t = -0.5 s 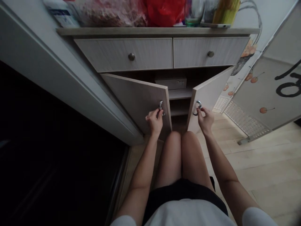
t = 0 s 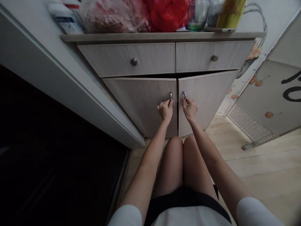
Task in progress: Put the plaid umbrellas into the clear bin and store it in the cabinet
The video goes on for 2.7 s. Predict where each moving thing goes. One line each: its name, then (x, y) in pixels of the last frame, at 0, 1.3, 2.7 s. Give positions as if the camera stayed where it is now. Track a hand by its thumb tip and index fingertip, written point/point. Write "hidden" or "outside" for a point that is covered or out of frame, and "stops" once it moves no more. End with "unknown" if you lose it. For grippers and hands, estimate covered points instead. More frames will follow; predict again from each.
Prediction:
left hand: (172, 101)/(172, 102) (172, 101)/(169, 96) (174, 96)/(174, 94)
right hand: (184, 99)/(184, 100) (179, 98)/(186, 95) (180, 91)/(179, 92)

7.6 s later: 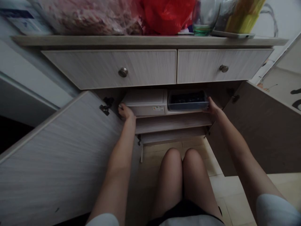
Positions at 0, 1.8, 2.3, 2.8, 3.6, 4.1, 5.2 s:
left hand: (120, 105)/(123, 103) (156, 106)/(150, 99) (156, 107)/(150, 99) (155, 106)/(151, 99) (155, 106)/(150, 99) (154, 105)/(150, 99) (125, 157)/(122, 150)
right hand: (208, 97)/(203, 100) (178, 98)/(179, 96) (186, 97)/(183, 85) (205, 92)/(218, 85) (205, 101)/(207, 97) (193, 99)/(193, 101) unknown

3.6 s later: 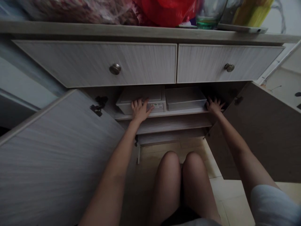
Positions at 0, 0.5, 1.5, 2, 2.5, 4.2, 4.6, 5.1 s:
left-hinged light wood cabinet door: (65, 163) (65, 163) (65, 163) (53, 175) hidden (139, 123) (139, 121) (139, 120)
right-hinged light wood cabinet door: (260, 133) (260, 133) (260, 133) (267, 137) (266, 138) (209, 117) (209, 113) (209, 114)
left hand: (153, 106)/(148, 99) (152, 106)/(148, 99) (118, 165)/(115, 156) outside unknown
right hand: (207, 102)/(209, 97) (194, 100)/(194, 102) unknown

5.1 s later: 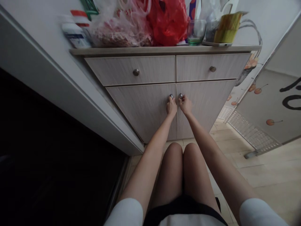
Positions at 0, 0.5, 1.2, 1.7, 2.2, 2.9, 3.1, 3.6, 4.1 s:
left-hinged light wood cabinet door: (147, 111) (147, 113) (147, 113) (147, 113) (147, 113) (147, 116) (142, 122) (130, 138) (109, 141)
right-hinged light wood cabinet door: (204, 107) (203, 109) (203, 109) (203, 109) (203, 109) (207, 112) (211, 113) (218, 122) (241, 124)
left hand: (174, 99)/(173, 99) (169, 116)/(170, 116) (156, 132)/(157, 144) unknown
right hand: (180, 99)/(181, 99) (183, 111)/(184, 112) (197, 125)/(200, 134) unknown

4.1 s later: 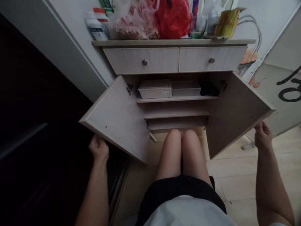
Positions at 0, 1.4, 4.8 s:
left-hinged light wood cabinet door: (120, 121) (105, 118) (105, 118)
right-hinged light wood cabinet door: (235, 113) (243, 107) (243, 107)
clear plastic bin: (185, 89) (184, 87) (181, 130)
left hand: (100, 135)/(103, 135) (96, 152)/(87, 141) (159, 140)/(164, 146)
right hand: (258, 122)/(253, 122) (192, 91)/(191, 90) (202, 94)/(204, 91)

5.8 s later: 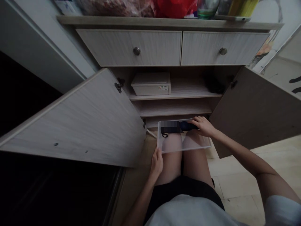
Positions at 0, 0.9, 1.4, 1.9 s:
blue and purple plaid folded umbrella: (210, 84) (210, 82) (205, 84) (194, 97)
right hand: (193, 129)/(188, 123) (209, 90)/(210, 87) (203, 93)/(210, 87) (205, 104)/(204, 97)

